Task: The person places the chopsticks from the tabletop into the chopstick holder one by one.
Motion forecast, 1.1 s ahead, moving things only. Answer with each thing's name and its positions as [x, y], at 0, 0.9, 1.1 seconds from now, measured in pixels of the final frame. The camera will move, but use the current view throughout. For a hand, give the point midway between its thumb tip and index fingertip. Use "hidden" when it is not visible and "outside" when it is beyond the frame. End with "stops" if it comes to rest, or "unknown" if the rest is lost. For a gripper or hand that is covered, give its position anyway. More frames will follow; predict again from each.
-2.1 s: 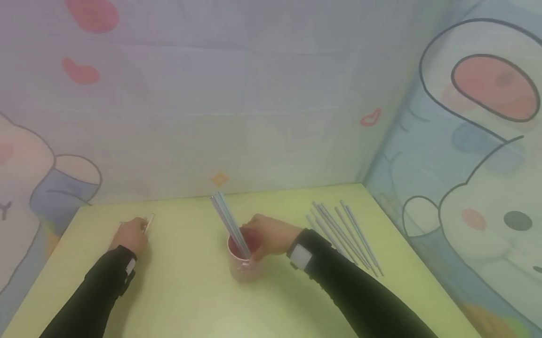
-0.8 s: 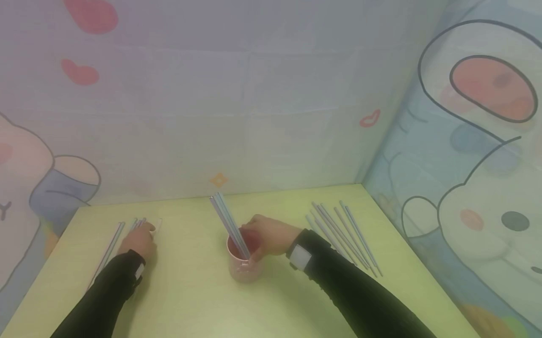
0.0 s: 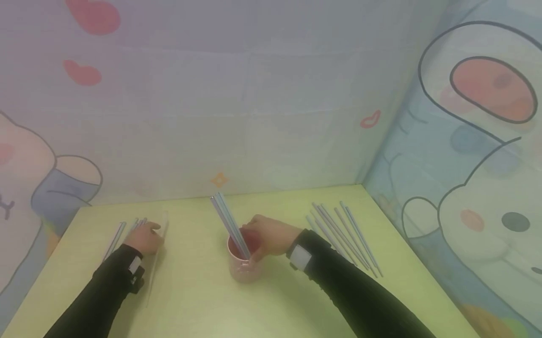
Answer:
white chopstick: [157, 257] [170, 211] [176, 202]
left hand: [175, 227] [179, 191] [184, 186]

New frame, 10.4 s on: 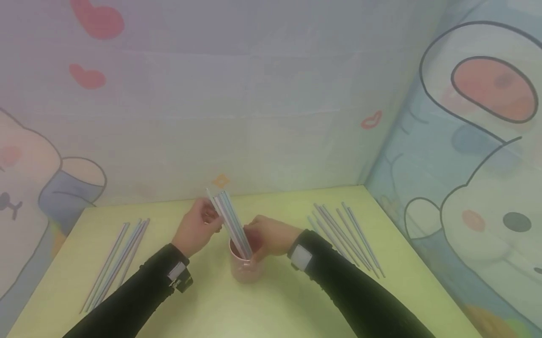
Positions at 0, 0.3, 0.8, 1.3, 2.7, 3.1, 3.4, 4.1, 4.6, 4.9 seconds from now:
lavender chopstick: [133, 255] [133, 255] [133, 255] [133, 255] [133, 255] [147, 227] [151, 234] [163, 241] [171, 235] [182, 228]
left hand: [231, 210] [233, 214] [235, 217] [215, 215] [155, 232] [157, 235] [162, 236] [174, 233] [183, 213] [191, 201]

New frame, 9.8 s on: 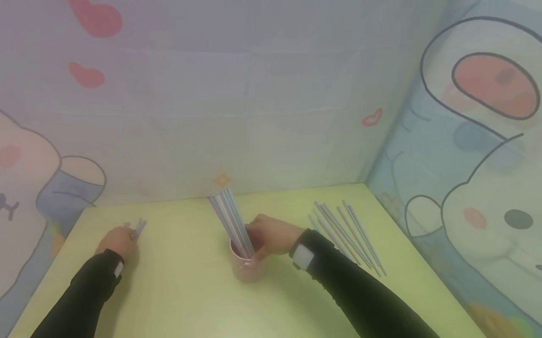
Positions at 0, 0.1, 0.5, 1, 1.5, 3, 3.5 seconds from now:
lavender chopstick: [139, 232] [139, 232] [140, 232] [145, 238] [150, 241] [178, 209] hidden
left hand: [153, 232] [153, 234] [153, 233] [159, 236] [164, 233] [185, 182] unknown

